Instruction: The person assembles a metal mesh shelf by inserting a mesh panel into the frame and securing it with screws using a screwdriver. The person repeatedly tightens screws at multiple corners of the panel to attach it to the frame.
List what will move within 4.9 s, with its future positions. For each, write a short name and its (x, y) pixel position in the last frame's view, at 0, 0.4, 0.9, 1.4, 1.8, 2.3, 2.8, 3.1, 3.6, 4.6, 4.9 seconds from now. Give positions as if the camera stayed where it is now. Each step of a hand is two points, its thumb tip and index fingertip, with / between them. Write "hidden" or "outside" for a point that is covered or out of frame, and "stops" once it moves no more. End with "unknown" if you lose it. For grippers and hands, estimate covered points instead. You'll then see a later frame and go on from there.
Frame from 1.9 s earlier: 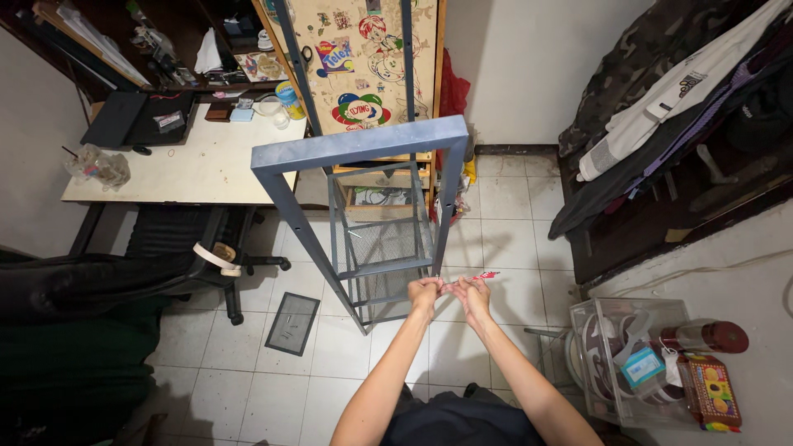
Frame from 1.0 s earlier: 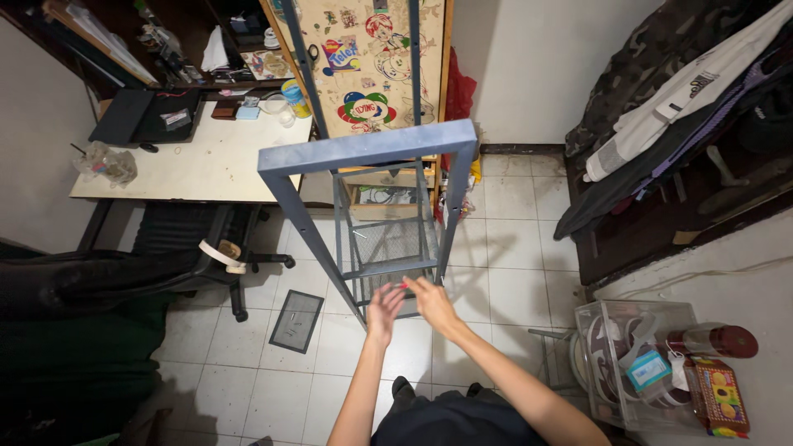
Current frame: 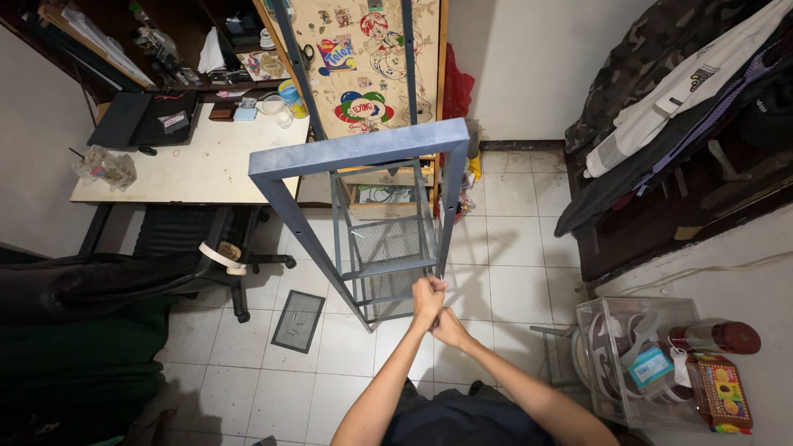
red-handled screwdriver: (439, 292) (459, 286) (451, 276) (415, 295) (444, 288) (481, 276) (475, 270) (483, 278) (450, 313) stops
left hand: (443, 284)/(441, 285) (445, 281)/(447, 282) (417, 290)/(423, 283) (389, 279)/(391, 280) (447, 284)/(446, 284) (447, 277)/(453, 278) (447, 282)/(454, 280) (451, 297)/(455, 294) (442, 280)/(447, 277) (447, 281)/(446, 285) (453, 294)/(448, 299)
right hand: (430, 323)/(426, 316) (446, 310)/(456, 281) (448, 281)/(447, 274) (428, 304)/(420, 295) (434, 306)/(434, 294) (464, 294)/(466, 287) (469, 273)/(463, 269) (474, 282)/(472, 278) (449, 316)/(441, 311) (448, 306)/(441, 309) (447, 307)/(446, 314)

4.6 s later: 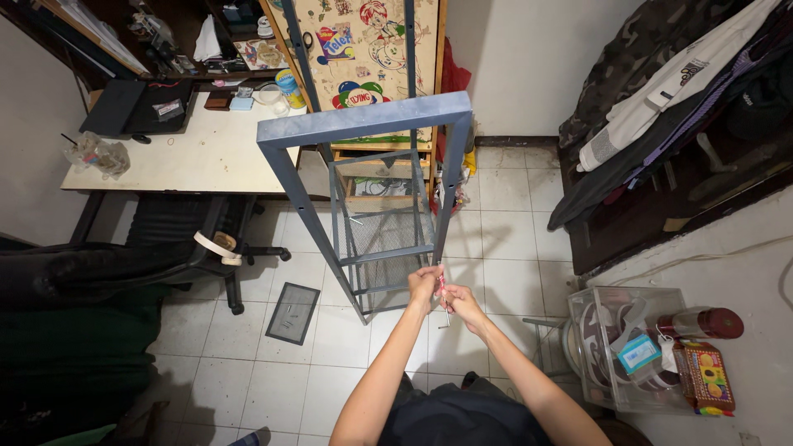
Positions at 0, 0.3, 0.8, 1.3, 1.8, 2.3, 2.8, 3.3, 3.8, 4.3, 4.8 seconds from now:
left hand: (441, 267)/(440, 271) (447, 280)/(443, 285) (443, 281)/(446, 281) (442, 281)/(441, 284) (444, 285)/(444, 284) (443, 281)/(446, 282) (444, 280)/(446, 281) (447, 280)/(446, 282) (440, 281)/(447, 279) stops
right hand: (442, 291)/(436, 295) (442, 292)/(441, 300) (444, 308)/(445, 310) (443, 302)/(437, 304) (442, 306)/(445, 308) stops

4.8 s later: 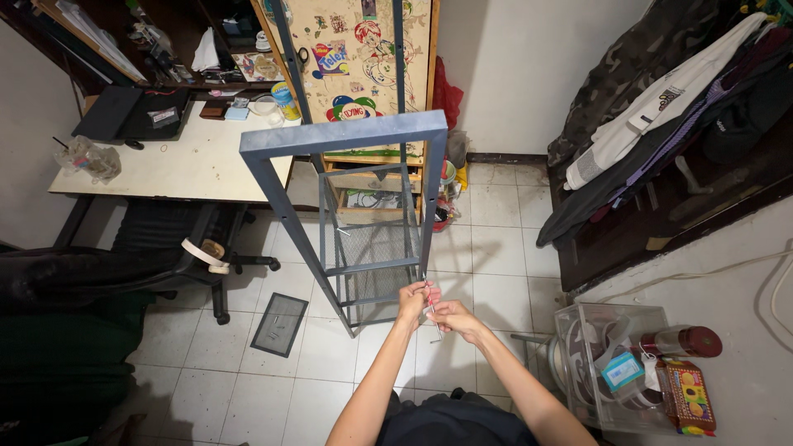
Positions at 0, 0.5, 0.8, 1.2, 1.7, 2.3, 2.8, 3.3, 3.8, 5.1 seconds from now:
blue-gray metal mesh shelf: (363, 203) (363, 203) (363, 203) (363, 203) (363, 203) (363, 203) (363, 203) (363, 203) (358, 209) (386, 199)
red-handled screwdriver: (432, 310) (432, 309) (434, 310) (445, 322) (454, 317) (455, 321) (444, 318) (463, 246) (428, 232) (491, 140)
silver screw: (425, 278) (425, 278) (424, 278) (424, 278) (424, 283) (378, 285) (369, 256) (362, 257) (362, 257) hidden
left hand: (427, 287)/(432, 283) (424, 275)/(429, 277) (422, 278)/(428, 280) (421, 278)/(430, 279) (423, 281)/(429, 283) (385, 293)/(384, 302) (377, 257)/(366, 257) (329, 287)/(294, 290) (303, 264)/(298, 251) (371, 279)/(361, 268)
right hand: (429, 314)/(429, 317) (428, 313)/(431, 318) (429, 318)/(435, 321) (441, 330)/(448, 332) (450, 322)/(456, 325) (452, 327)/(458, 331) (440, 325)/(446, 328) (452, 263)/(453, 253) (407, 255)/(410, 242) (470, 154)/(470, 144)

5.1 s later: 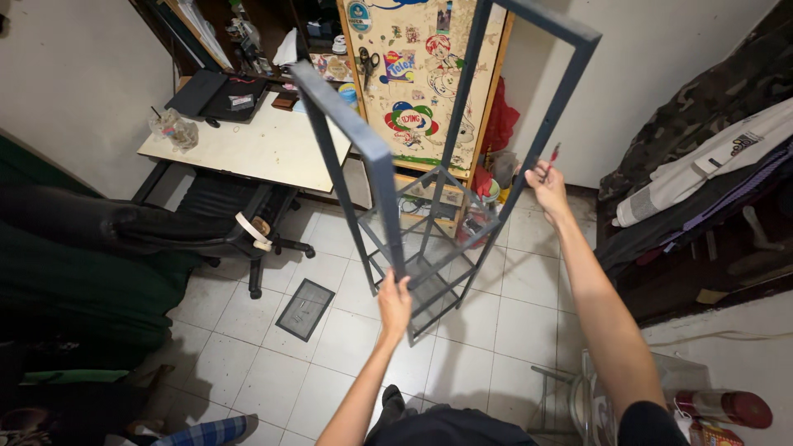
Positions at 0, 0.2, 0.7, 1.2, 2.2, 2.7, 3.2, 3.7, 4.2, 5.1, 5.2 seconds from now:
blue-gray metal mesh shelf: (431, 204) (420, 210) (410, 212) (413, 211) (423, 210) (417, 213) (423, 206) (430, 207) stops
red-handled screwdriver: (550, 164) (534, 181) (461, 274) (451, 274) (519, 194) (498, 222) (492, 292) (437, 288) (430, 289) (430, 284) (431, 282)
left hand: (403, 278)/(395, 266) (373, 269)/(363, 257) (333, 219)/(327, 205) (376, 269)/(358, 243) (436, 291)/(400, 269) (391, 283)/(387, 266) (406, 315)/(399, 302) (404, 300)/(404, 295) (397, 291)/(398, 289) stops
right hand: (525, 174)/(526, 165) (512, 190)/(520, 184) (448, 258)/(462, 247) (442, 261)/(453, 252) (499, 190)/(503, 189) (478, 229)/(482, 212) (485, 297)/(478, 300) (437, 286)/(429, 291) (428, 286)/(428, 285) stops

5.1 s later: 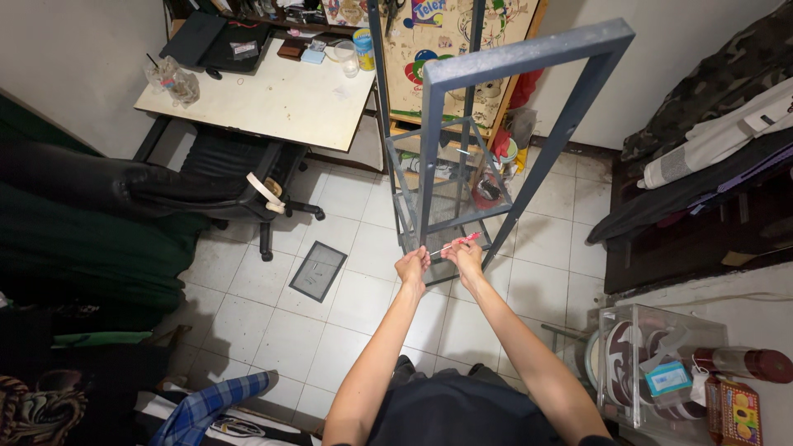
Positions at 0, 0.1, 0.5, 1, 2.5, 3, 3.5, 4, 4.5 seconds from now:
red-handled screwdriver: (456, 244) (457, 242) (457, 246) (455, 249) (462, 245) (428, 251) (394, 257) (386, 265) (401, 268)
left hand: (424, 246)/(425, 249) (423, 246)/(425, 249) (428, 254)/(428, 251) (426, 255)/(425, 249) (436, 256)/(419, 218) (415, 252)/(406, 226) (372, 231)/(393, 231) (395, 237)/(398, 238) (405, 227)/(408, 224)
right hand: (455, 240)/(456, 239) (455, 241)/(455, 240) (454, 243)/(454, 242) (451, 248)/(450, 247) (457, 243)/(462, 240) (428, 249)/(427, 241) (406, 262)/(401, 252) (419, 271)/(404, 258) (417, 274)/(411, 259)

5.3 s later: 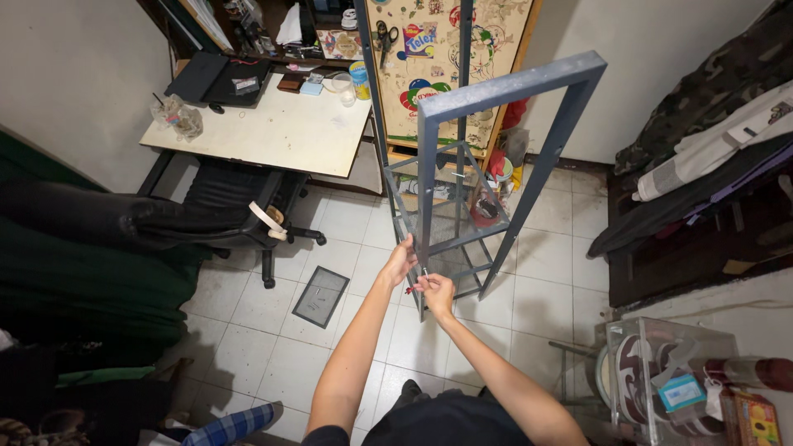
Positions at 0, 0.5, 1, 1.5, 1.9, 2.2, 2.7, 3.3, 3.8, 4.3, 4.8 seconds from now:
red-handled screwdriver: (414, 287) (428, 281) (439, 278) (450, 275) (455, 261) (422, 267) (379, 281) (383, 280) (406, 285) (417, 296) (420, 302)
left hand: (409, 233)/(417, 237) (410, 226)/(411, 222) (409, 246)/(407, 242) (407, 238)/(410, 236) (416, 242)/(415, 239) (417, 242)/(417, 238) (417, 248)/(417, 243) (420, 246)/(421, 243) (415, 243)/(416, 241) (399, 261)/(406, 268) (418, 283)/(423, 284)
right hand: (420, 279)/(420, 279) (430, 273)/(424, 274) (428, 274)/(426, 275) (433, 278)/(449, 277) (430, 274)/(435, 271) (418, 274)/(419, 270) (402, 276)/(403, 267) (399, 282)/(405, 276) (410, 303)/(413, 300) (418, 312)/(419, 314) (418, 315)/(417, 314)

